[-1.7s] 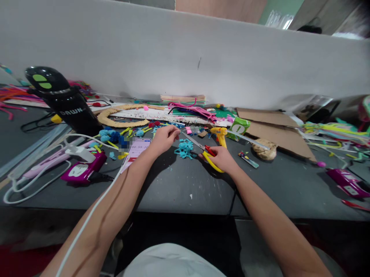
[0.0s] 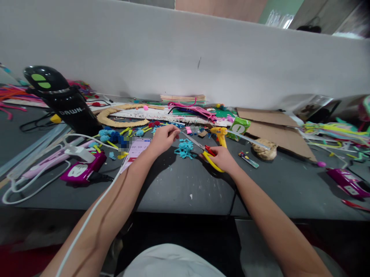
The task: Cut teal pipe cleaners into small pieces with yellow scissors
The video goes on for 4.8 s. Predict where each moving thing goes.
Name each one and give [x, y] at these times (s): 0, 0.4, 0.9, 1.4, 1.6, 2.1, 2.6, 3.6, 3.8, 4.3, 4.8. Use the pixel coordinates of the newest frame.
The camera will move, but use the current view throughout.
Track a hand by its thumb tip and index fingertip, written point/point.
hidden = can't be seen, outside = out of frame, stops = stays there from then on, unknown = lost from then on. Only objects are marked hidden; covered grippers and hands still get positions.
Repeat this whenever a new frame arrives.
teal pipe cleaner: [179, 129] [178, 128] [178, 129] [179, 129] [179, 129] [179, 129] [179, 129] [163, 137] [163, 138] hidden hidden
left hand: [180, 131]/[179, 135] [180, 131]/[179, 135] [180, 131]/[179, 135] [180, 131]/[179, 135] [180, 131]/[179, 135] [180, 131]/[179, 135] [180, 131]/[179, 135] [163, 138]/[163, 140] [162, 138]/[165, 136] [180, 139]/[182, 139] [181, 138]/[181, 139]

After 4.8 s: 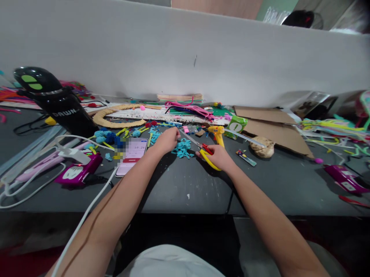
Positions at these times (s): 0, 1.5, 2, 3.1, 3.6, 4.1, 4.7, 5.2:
left hand: [178, 138]/[178, 139] [184, 141]/[177, 147] [176, 128]/[174, 138] stops

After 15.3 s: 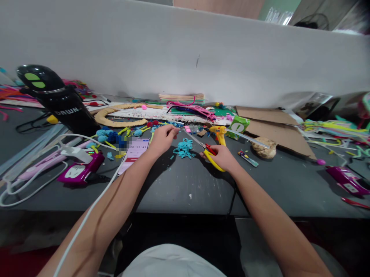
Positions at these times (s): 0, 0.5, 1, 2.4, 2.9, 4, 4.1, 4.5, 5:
teal pipe cleaner: [177, 129] [179, 129] [179, 129] [166, 139] hidden hidden hidden hidden hidden
teal pipe cleaner: hidden hidden hidden [172, 157] [173, 157] [174, 130] [175, 130] stops
left hand: [179, 129]/[177, 137] [179, 129]/[178, 137] [179, 129]/[178, 137] [168, 136]/[168, 138] [174, 159]/[170, 158] [176, 132]/[174, 136] [176, 132]/[175, 137] [178, 135]/[178, 137] [178, 133]/[178, 135]

